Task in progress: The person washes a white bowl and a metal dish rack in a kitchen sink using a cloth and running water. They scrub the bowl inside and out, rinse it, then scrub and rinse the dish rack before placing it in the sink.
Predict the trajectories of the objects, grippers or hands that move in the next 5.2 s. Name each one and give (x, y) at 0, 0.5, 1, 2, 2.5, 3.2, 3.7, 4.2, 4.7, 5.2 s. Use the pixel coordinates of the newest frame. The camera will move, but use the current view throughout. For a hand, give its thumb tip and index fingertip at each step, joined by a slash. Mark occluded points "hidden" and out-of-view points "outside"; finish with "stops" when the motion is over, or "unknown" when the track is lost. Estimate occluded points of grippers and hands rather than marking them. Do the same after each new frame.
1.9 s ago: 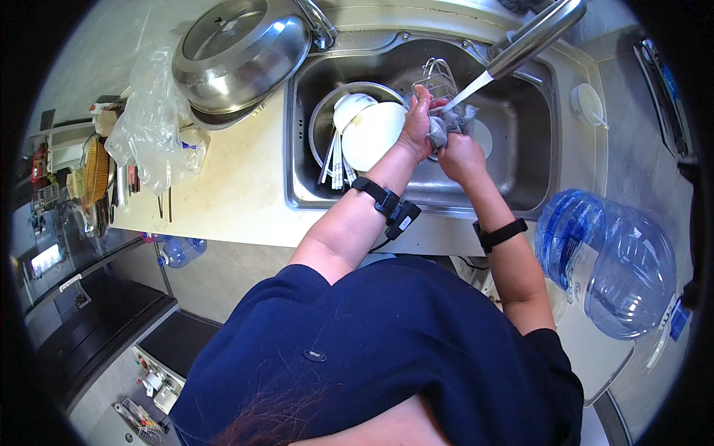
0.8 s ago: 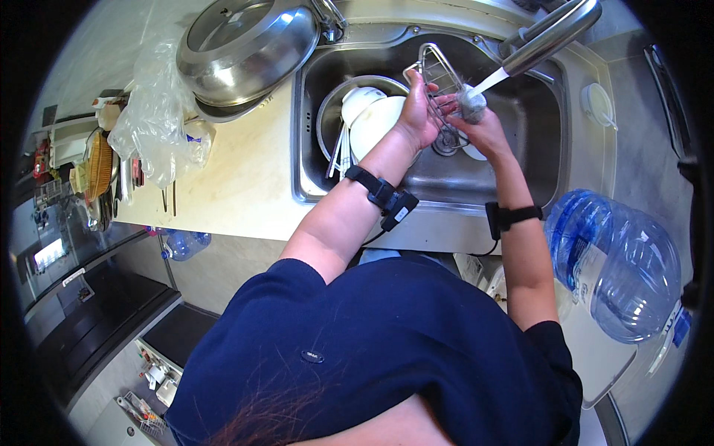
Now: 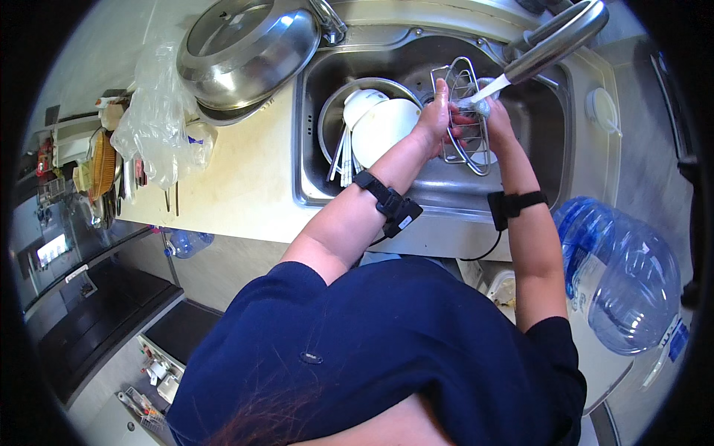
metal wire rack: (464, 115) (423, 125) (423, 140) (454, 140) (450, 139) (466, 130) (447, 121) (470, 129) (448, 126) (450, 125)
gray dishcloth: (477, 107) (461, 117) (468, 52) (466, 71) (467, 53) (473, 56) (482, 38) (472, 44) (469, 93) (475, 59)
left hand: (441, 79)/(457, 109) (406, 93)/(416, 118) (407, 114)/(415, 134) (444, 112)/(447, 133) (443, 114)/(442, 132) (455, 102)/(457, 123) (437, 98)/(438, 118) (459, 104)/(461, 126) (438, 102)/(441, 123) (441, 100)/(443, 121)
right hand: (484, 88)/(468, 95) (464, 99)/(457, 95) (483, 55)/(478, 39) (485, 75)/(484, 67) (482, 55)/(478, 44) (479, 72)/(489, 72) (484, 52)/(493, 34) (482, 55)/(476, 45) (488, 98)/(480, 85) (480, 68)/(472, 56)

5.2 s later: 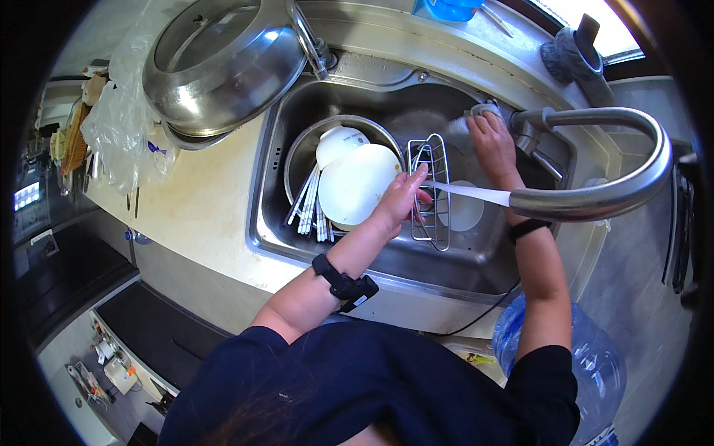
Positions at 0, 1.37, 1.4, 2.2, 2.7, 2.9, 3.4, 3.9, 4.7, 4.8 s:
metal wire rack: (428, 192) (448, 197) (450, 195) (397, 162) (390, 178) (386, 184) (378, 178) (382, 178) (414, 188) (406, 185)
gray dishcloth: (477, 117) (493, 157) (508, 163) (498, 65) (408, 65) (419, 100) (428, 103) (450, 132) (438, 127) (434, 157)
curved steel faucet spout: (616, 200) (616, 200) (616, 200) (564, 2) (566, 13) stops
left hand: (425, 164)/(422, 182) (446, 169)/(442, 186) (447, 166)/(443, 184) (384, 138)/(387, 156) (376, 156)/(381, 172) (374, 163)/(379, 180) (366, 158)/(372, 175) (372, 159)/(374, 174) (409, 168)/(403, 181) (400, 167)/(395, 178)
right hand: (480, 129)/(475, 113) (499, 165)/(501, 160) (512, 173)/(515, 167) outside (427, 83)/(423, 67) (436, 92)/(428, 79) (452, 110)/(442, 90) (471, 127)/(473, 107) (455, 132)/(457, 127) (452, 146)/(454, 144)

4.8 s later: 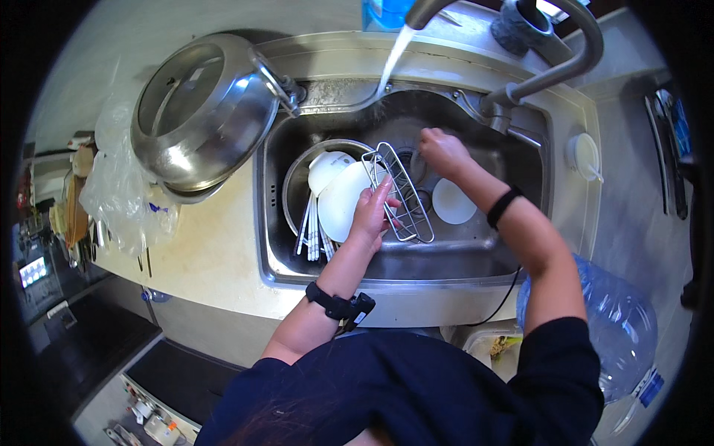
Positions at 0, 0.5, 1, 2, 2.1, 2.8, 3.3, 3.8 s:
metal wire rack: (398, 193) (394, 192) (387, 185) (354, 161) (351, 164) (349, 160) (353, 136) (364, 112)
gray dishcloth: (418, 159) (431, 116) (425, 127) (377, 109) (389, 119) (381, 90) (389, 98) (401, 68)
curved steel faucet spout: (502, 2) (502, 2) (502, 2) (502, 2) (502, 2) (502, 2) (502, 2) outside
left hand: (388, 177)/(386, 189) (381, 177)/(382, 191) (378, 172)/(376, 184) (351, 155)/(345, 158) (349, 158)/(341, 159) (348, 159)/(337, 153) (349, 138)/(344, 127) (358, 113)/(351, 98)
right hand: (433, 145)/(433, 142) (446, 114)/(444, 105) (447, 121)/(444, 111) (390, 120)/(378, 108) (394, 109)/(384, 97) (394, 76)/(391, 69) (418, 55)/(389, 58) (440, 27)/(413, 21)

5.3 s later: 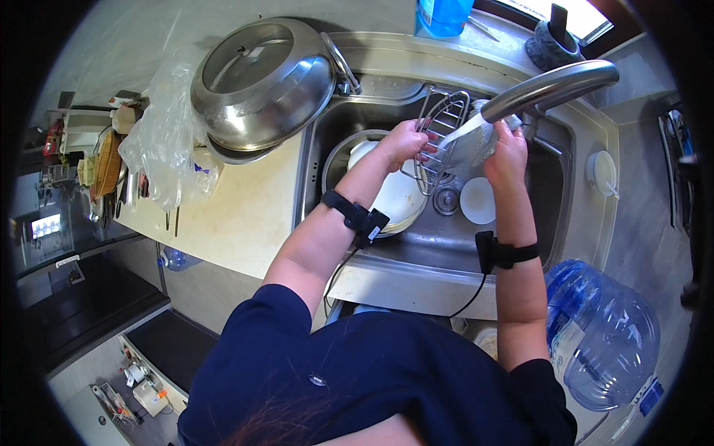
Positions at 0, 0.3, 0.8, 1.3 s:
metal wire rack: (440, 140) (446, 144) (451, 142) (477, 127)
gray dishcloth: (473, 143) (471, 117) (451, 163) (446, 173)
left hand: (428, 141)/(433, 124) (437, 139)/(438, 127) (444, 132)/(446, 126) (456, 124)/(455, 106)
right hand: (493, 114)/(490, 108) (456, 133)/(459, 128) (481, 136)/(461, 133) (466, 137)/(454, 143)

